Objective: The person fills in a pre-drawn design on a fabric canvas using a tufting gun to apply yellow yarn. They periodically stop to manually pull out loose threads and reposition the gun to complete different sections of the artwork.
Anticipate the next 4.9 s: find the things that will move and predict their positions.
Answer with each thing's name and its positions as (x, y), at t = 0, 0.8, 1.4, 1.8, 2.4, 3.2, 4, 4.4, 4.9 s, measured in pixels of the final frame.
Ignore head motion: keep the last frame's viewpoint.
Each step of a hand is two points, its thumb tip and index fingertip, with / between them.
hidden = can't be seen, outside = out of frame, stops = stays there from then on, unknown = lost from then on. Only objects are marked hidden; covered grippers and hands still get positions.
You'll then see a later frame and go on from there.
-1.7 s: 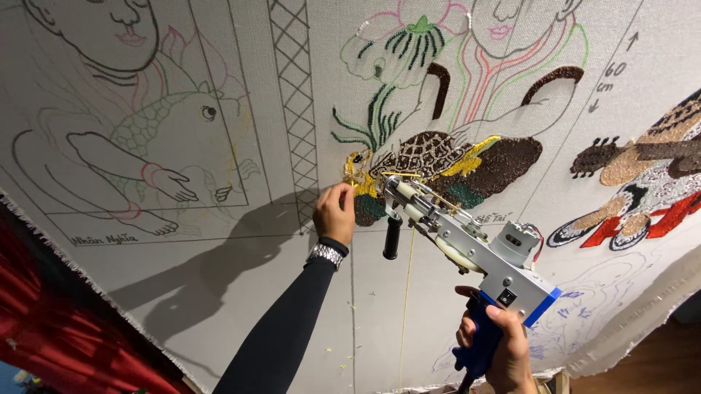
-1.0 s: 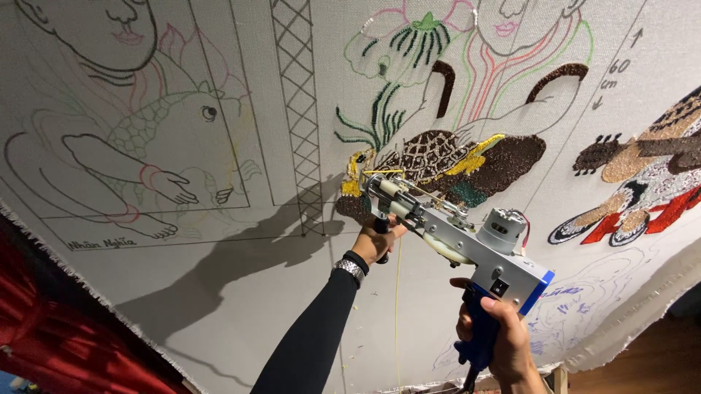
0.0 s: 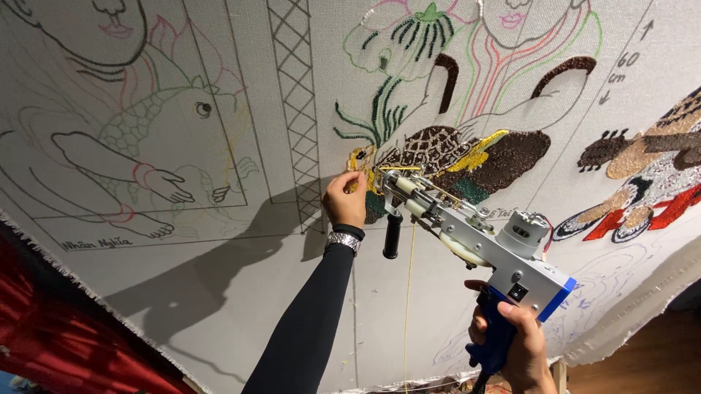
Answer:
silver and blue tufting gun: (480, 246) (478, 247) (467, 244) (466, 241) (465, 241) (435, 227) (430, 227) (429, 230) (431, 232)
left hand: (362, 173)/(356, 174) (364, 187)/(359, 189) (382, 235)/(387, 223) (401, 235)/(402, 240) (401, 238)/(400, 241) (392, 215)/(387, 211) (378, 204)/(382, 204) (381, 202)/(382, 219) (380, 201)/(384, 210)
right hand: (505, 305)/(470, 286) (503, 306)/(468, 287) (494, 302)/(459, 284) (487, 297)/(455, 280) (486, 297)/(454, 281) (441, 277)/(430, 261) (429, 284)/(424, 273) stops

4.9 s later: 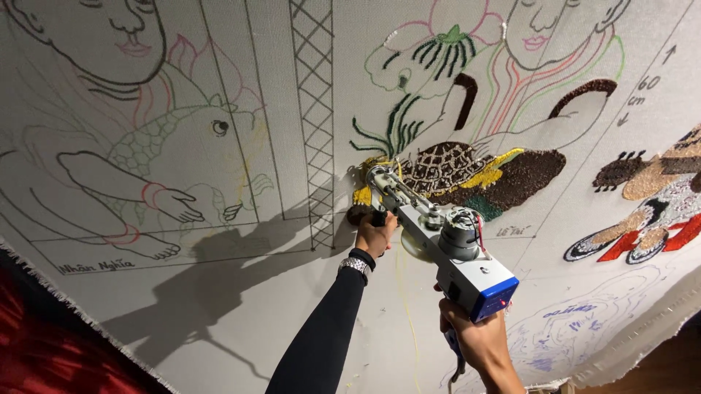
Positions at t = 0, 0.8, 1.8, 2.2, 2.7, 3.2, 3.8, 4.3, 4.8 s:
silver and blue tufting gun: (445, 247) (483, 249) (479, 250) (491, 256) (497, 258) (493, 258) (482, 257) stops
left hand: (392, 214)/(395, 223) (416, 233)/(421, 235) (416, 239)/(416, 243) (403, 238)/(404, 220) (370, 183)/(369, 175) (363, 189)/(362, 194) (423, 246)/(414, 234) (418, 241)/(414, 246) (417, 239)/(413, 244)
right hand: (445, 306)/(442, 295) (509, 312)/(481, 290) (505, 316)/(475, 295) (521, 322)/(486, 300) (524, 322)/(487, 299) (521, 323)/(485, 300) (511, 321)/(476, 298) (507, 316)/(473, 297) (507, 315)/(473, 295)

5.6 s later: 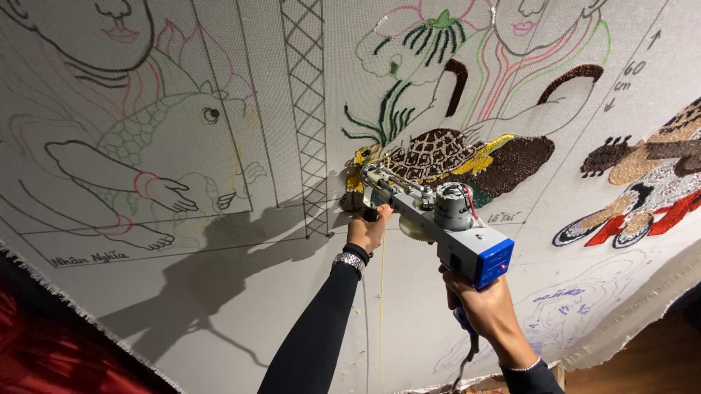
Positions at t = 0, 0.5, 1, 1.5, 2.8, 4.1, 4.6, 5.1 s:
silver and blue tufting gun: (440, 227) (441, 229) (442, 229) (442, 228) (479, 238) (344, 291) stops
left hand: (390, 209)/(391, 212) (389, 210)/(388, 221) (393, 215)/(390, 232) (369, 217)/(381, 209) (413, 220)/(417, 224) (296, 305)/(309, 307) (298, 305)/(309, 315) (297, 308)/(309, 315)
right hand: (450, 280)/(445, 271) (458, 281)/(463, 269) (479, 281)/(480, 235) (477, 280)/(472, 242) (510, 299)/(508, 270) (370, 191)/(371, 188) (366, 186)/(368, 189) (363, 181)/(366, 180)

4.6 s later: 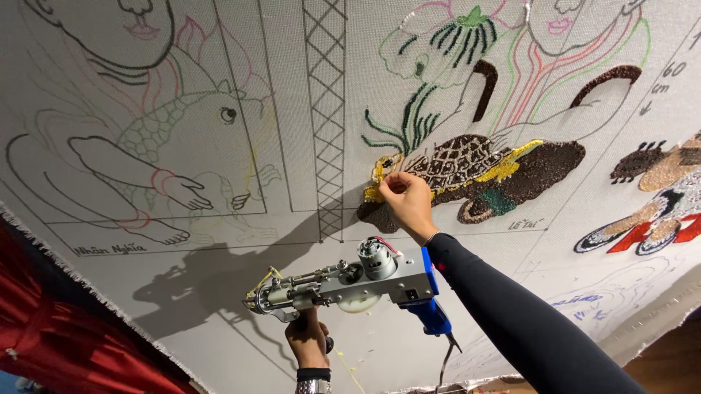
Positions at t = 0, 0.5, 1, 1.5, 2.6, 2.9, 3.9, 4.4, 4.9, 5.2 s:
silver and blue tufting gun: (356, 289) (355, 289) (352, 290) (355, 296) (487, 252) (517, 256) (535, 254) (532, 252) (525, 246) (525, 243)
left hand: (311, 301)/(321, 311) (309, 303)/(322, 311) (309, 306)/(320, 313) (313, 310)/(319, 322) (402, 244)/(403, 248) (432, 250)/(429, 239) (445, 251)/(442, 253) (446, 245)/(443, 248) (447, 239)/(438, 236) (447, 239)/(438, 235)
right hand: (383, 183)/(385, 185) (380, 178)/(384, 177) (385, 193)/(389, 191) (385, 185)/(388, 189) (519, 295)/(500, 291) (548, 302)/(526, 304) (564, 302)/(539, 303) (563, 300)/(538, 302) (554, 293)/(531, 298) (553, 292)/(528, 295)

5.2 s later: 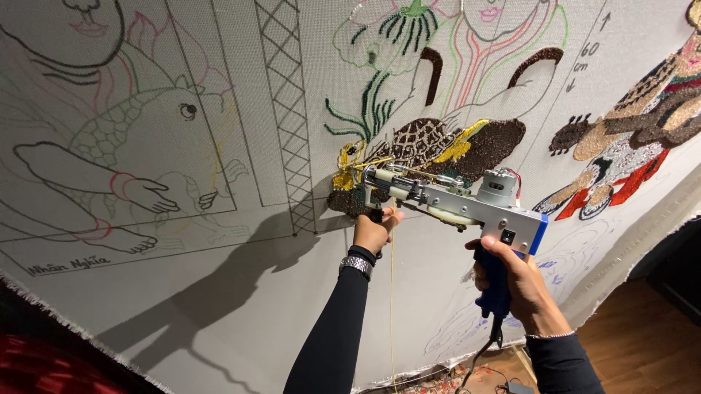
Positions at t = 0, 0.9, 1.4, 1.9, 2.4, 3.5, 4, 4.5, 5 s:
silver and blue tufting gun: (466, 208) (420, 209) (417, 210) (413, 219) (423, 218) (470, 226) (463, 222) (462, 221) (434, 206)
left hand: (402, 216)/(394, 215) (377, 195)/(370, 216) (367, 204)/(368, 219) (369, 205)/(369, 207) (375, 211)/(379, 203) (400, 215)/(401, 219) (396, 218)/(395, 224) (398, 217)/(394, 222) (386, 204)/(385, 209)
right hand: (488, 241)/(471, 250) (424, 250)/(434, 231) (419, 251)/(427, 238) (427, 258)/(439, 247) (435, 256)/(443, 242) (486, 268)/(475, 260) (479, 263)/(472, 259) (478, 259)/(470, 256) (442, 246)/(450, 244)

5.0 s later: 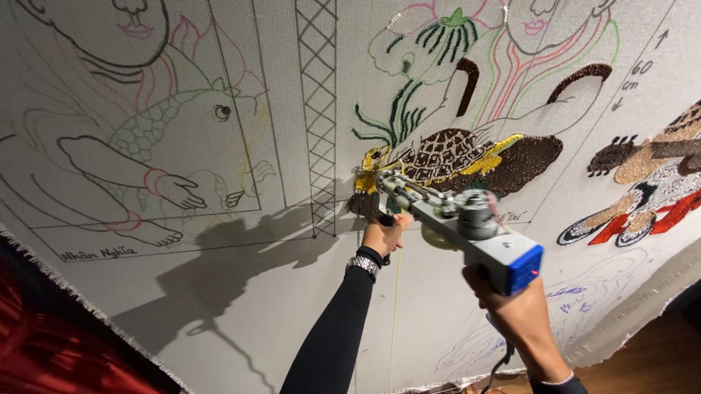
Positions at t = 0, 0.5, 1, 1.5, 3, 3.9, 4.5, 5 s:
silver and blue tufting gun: (460, 225) (443, 228) (442, 231) (440, 230) (500, 242) (454, 224) (443, 231) (440, 231)
left hand: (410, 217)/(408, 222) (389, 215)/(395, 207) (397, 209)/(398, 210) (396, 209)/(395, 210) (420, 234)/(418, 241) (404, 212)/(402, 219) (399, 216)/(395, 220) (381, 207)/(395, 214)
right hand: (468, 270)/(476, 268) (460, 272)/(477, 267) (460, 274)/(472, 256) (456, 275)/(473, 266) (514, 291)/(503, 278) (462, 265)/(468, 245) (460, 271)/(474, 263) (460, 272)/(472, 259)

